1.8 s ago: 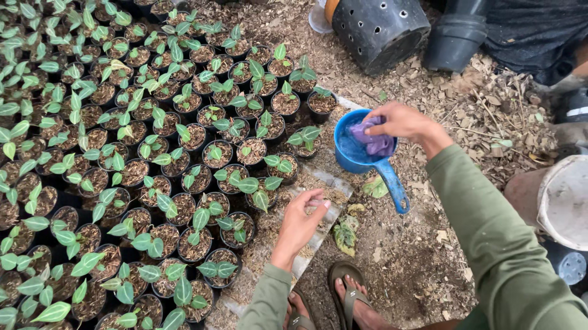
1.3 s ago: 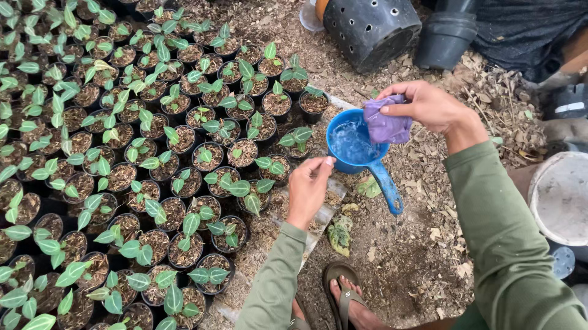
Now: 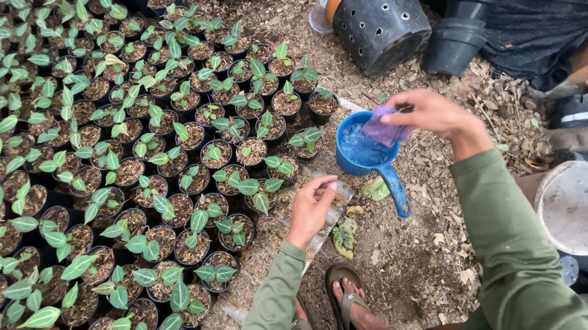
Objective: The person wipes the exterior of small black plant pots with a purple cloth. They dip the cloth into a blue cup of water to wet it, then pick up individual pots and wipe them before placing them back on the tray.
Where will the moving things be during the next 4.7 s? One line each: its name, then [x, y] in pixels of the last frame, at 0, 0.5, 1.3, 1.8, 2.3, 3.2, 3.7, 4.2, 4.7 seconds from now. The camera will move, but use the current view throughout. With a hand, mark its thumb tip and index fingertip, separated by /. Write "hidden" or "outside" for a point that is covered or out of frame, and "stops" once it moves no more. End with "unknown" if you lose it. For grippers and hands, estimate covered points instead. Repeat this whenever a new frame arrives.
purple cloth: [386, 126] [355, 142] [351, 152] [350, 143] [354, 135] [319, 176] [321, 183] [319, 184] [316, 185]
left hand: [336, 187]/[337, 178] [326, 141]/[353, 138] [345, 163]/[339, 142] [348, 182]/[350, 179] [342, 188]/[341, 184] [321, 187]/[321, 188] [323, 194]/[323, 193] [321, 195]/[320, 198] [318, 195]/[317, 199]
right hand: [386, 121]/[380, 118] [368, 152]/[359, 143] [357, 156]/[350, 142] [362, 147]/[354, 136] [362, 140]/[356, 132] [367, 123]/[362, 115] [352, 137]/[353, 141] [349, 157]/[343, 155] [364, 166]/[354, 160]

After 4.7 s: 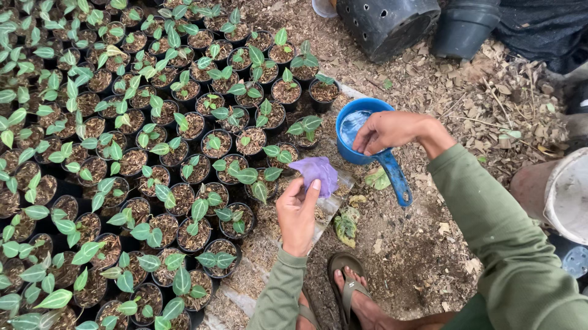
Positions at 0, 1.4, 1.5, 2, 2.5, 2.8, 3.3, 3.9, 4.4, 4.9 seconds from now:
left hand: [318, 184]/[317, 188] [323, 191]/[323, 194] [324, 191]/[322, 197] [323, 192]/[322, 195] [320, 191]/[322, 189] [321, 191]/[323, 191] [326, 193]/[326, 192] [320, 193]/[322, 190] stops
right hand: [366, 155]/[356, 149] [370, 103]/[363, 106] [372, 102]/[365, 108] [365, 105]/[358, 108] [367, 98]/[355, 101] [443, 50]/[422, 61] [430, 87]/[440, 74] [365, 96]/[357, 98] [341, 123]/[341, 124] [378, 127]/[384, 123]

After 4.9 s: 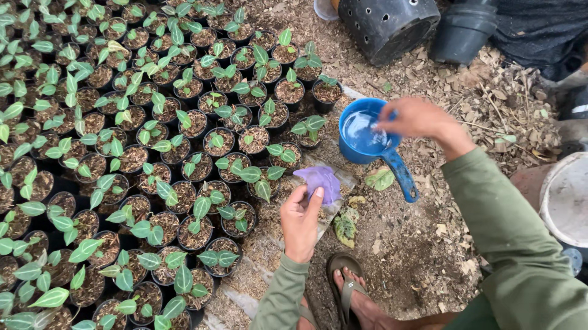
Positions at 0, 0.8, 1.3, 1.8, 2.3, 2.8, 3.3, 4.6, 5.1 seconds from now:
right hand: [379, 129]/[384, 125] [392, 108]/[392, 104] [360, 149]/[361, 141] [386, 103]/[384, 100] [430, 99]/[432, 81] [363, 136]/[380, 130] [369, 148]/[366, 146] [351, 121]/[346, 105] [392, 78]/[397, 78]

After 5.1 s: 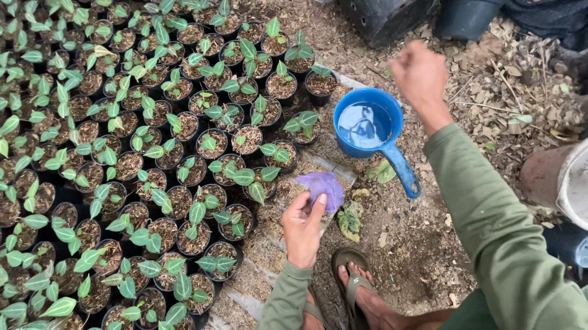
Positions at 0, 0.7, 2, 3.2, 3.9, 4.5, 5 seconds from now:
right hand: [392, 63]/[398, 62] [334, 119]/[347, 121] [427, 67]/[437, 44] [424, 53]/[413, 60] [384, 123]/[383, 77] [383, 104]/[384, 91] [439, 74]/[461, 41]

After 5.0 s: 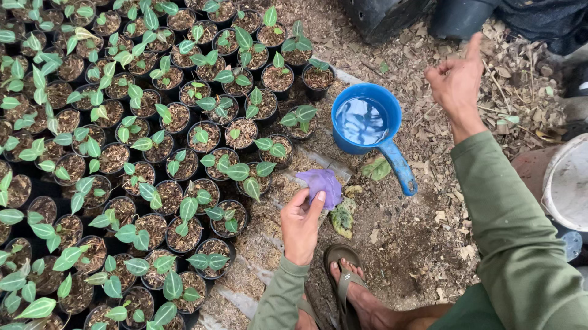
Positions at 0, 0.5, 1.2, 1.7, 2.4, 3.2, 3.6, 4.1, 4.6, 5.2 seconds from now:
right hand: [434, 72]/[456, 40] [365, 104]/[385, 65] [367, 102]/[384, 82] [371, 97]/[379, 73] [410, 65]/[427, 55] [372, 120]/[372, 108] [373, 126]/[373, 124] [434, 66]/[444, 71] [394, 92]/[396, 98] [375, 140]/[395, 140]

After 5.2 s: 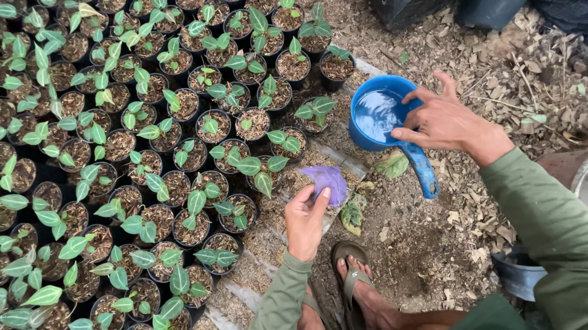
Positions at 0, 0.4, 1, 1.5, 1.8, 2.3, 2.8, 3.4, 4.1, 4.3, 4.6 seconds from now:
purple cloth: [326, 183] [324, 184] [328, 185] [336, 188] [352, 196] [350, 172] [296, 199] [297, 172] [402, 62] [381, 76] [362, 92]
left hand: [328, 193]/[330, 187] [327, 192]/[327, 186] [329, 195]/[331, 189] [337, 199]/[339, 192] [344, 206]/[347, 192] [326, 210]/[300, 190] [303, 247]/[289, 242] [305, 257]/[300, 251] [346, 237]/[341, 235] [338, 237]/[334, 231] [318, 231]/[313, 231]
right hand: [393, 136]/[414, 137] [405, 143]/[426, 128] [472, 90]/[486, 96] [484, 108]/[478, 96] [415, 158]/[398, 139] [356, 171]/[355, 167] [301, 191]/[300, 186] [297, 160]/[293, 152] [391, 69]/[399, 42] [381, 82]/[374, 63] [365, 102]/[355, 86]

